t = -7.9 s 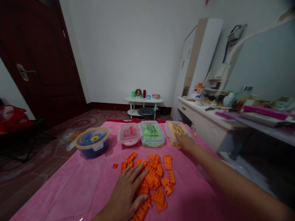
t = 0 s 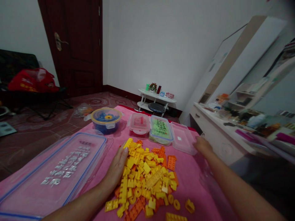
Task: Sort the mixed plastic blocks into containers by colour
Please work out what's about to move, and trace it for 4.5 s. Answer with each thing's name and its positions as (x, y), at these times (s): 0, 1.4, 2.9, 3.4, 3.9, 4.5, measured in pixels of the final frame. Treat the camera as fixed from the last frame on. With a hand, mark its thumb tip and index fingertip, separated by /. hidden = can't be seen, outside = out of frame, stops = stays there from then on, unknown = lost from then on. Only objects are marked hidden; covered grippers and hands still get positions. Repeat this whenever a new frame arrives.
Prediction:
clear lid with blue rim: (161, 128) (160, 127) hidden hidden hidden (59, 170)
clear rectangular container with white sticker: (161, 136) (161, 136) (161, 136) (161, 136) (158, 131) (168, 132)
batch of green blocks: (160, 132) (160, 132) (160, 132) (160, 132) (158, 129) (169, 130)
left hand: (127, 148)/(131, 141) (119, 171)/(125, 154) unknown

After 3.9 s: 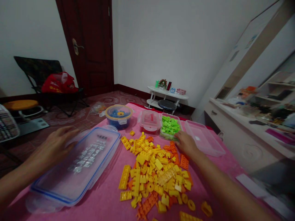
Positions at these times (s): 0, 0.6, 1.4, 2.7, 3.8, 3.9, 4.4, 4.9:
clear rectangular container with white sticker: (171, 128) (183, 129) (154, 176) hidden (209, 132) stops
batch of green blocks: (170, 126) (182, 126) (153, 174) (150, 162) stops
right hand: (176, 141)/(175, 138) (190, 143)/(190, 146) (186, 214)/(174, 196) unknown

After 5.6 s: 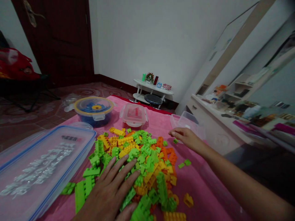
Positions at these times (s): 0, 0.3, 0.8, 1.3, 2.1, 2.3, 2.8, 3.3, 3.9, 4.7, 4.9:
clear rectangular container with white sticker: (191, 124) (191, 124) (191, 124) (189, 125) (164, 109) (160, 121) stops
clear lid with red rim: (134, 113) (134, 113) (134, 113) (134, 113) (134, 113) (134, 113) (134, 113) (132, 112) (141, 94) (5, 180) outside
left hand: (131, 196)/(142, 174) (131, 194)/(141, 174) (133, 196)/(141, 176) (132, 196)/(141, 174) (131, 198)/(140, 175) (131, 197)/(140, 175) (131, 199)/(140, 174) (133, 209)/(139, 170) (136, 202)/(140, 170) (15, 152)/(14, 153) outside
right hand: (172, 133)/(168, 135) (176, 144)/(173, 143) (182, 167)/(182, 157) (192, 137)/(193, 130) (169, 123)/(167, 123) (164, 131)/(163, 132) (145, 127)/(141, 118) (136, 121)/(135, 110) (152, 103)/(150, 99) (168, 139)/(150, 144) (165, 146)/(149, 153)

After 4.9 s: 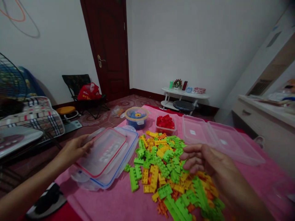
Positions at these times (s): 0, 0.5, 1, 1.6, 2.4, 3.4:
clear lid with red rim: (102, 152) (119, 154) stops
small clear container: (166, 125) (166, 125) (167, 124) (175, 120) (231, 169) (247, 147)
batch of red blocks: (165, 122) (165, 122) (168, 122) (175, 118) (226, 171) (224, 184)
left hand: (97, 141)/(95, 140) (133, 133)/(136, 128) (160, 126)/(158, 125) (164, 124)/(165, 122) (199, 156)/(193, 141) (195, 154)/(193, 137)
right hand: (200, 145)/(185, 151) (210, 142)/(199, 144) (247, 138)/(233, 140) (222, 137)/(217, 133) (238, 158)/(238, 143) (259, 162)/(253, 136)

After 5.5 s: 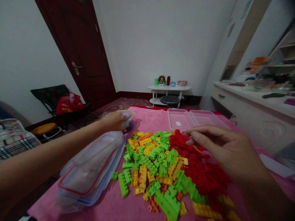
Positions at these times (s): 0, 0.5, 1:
round lid with yellow rim: (124, 116) (123, 114) (118, 97)
left hand: (126, 130)/(126, 121) (126, 118)/(126, 118) (104, 93)/(107, 92)

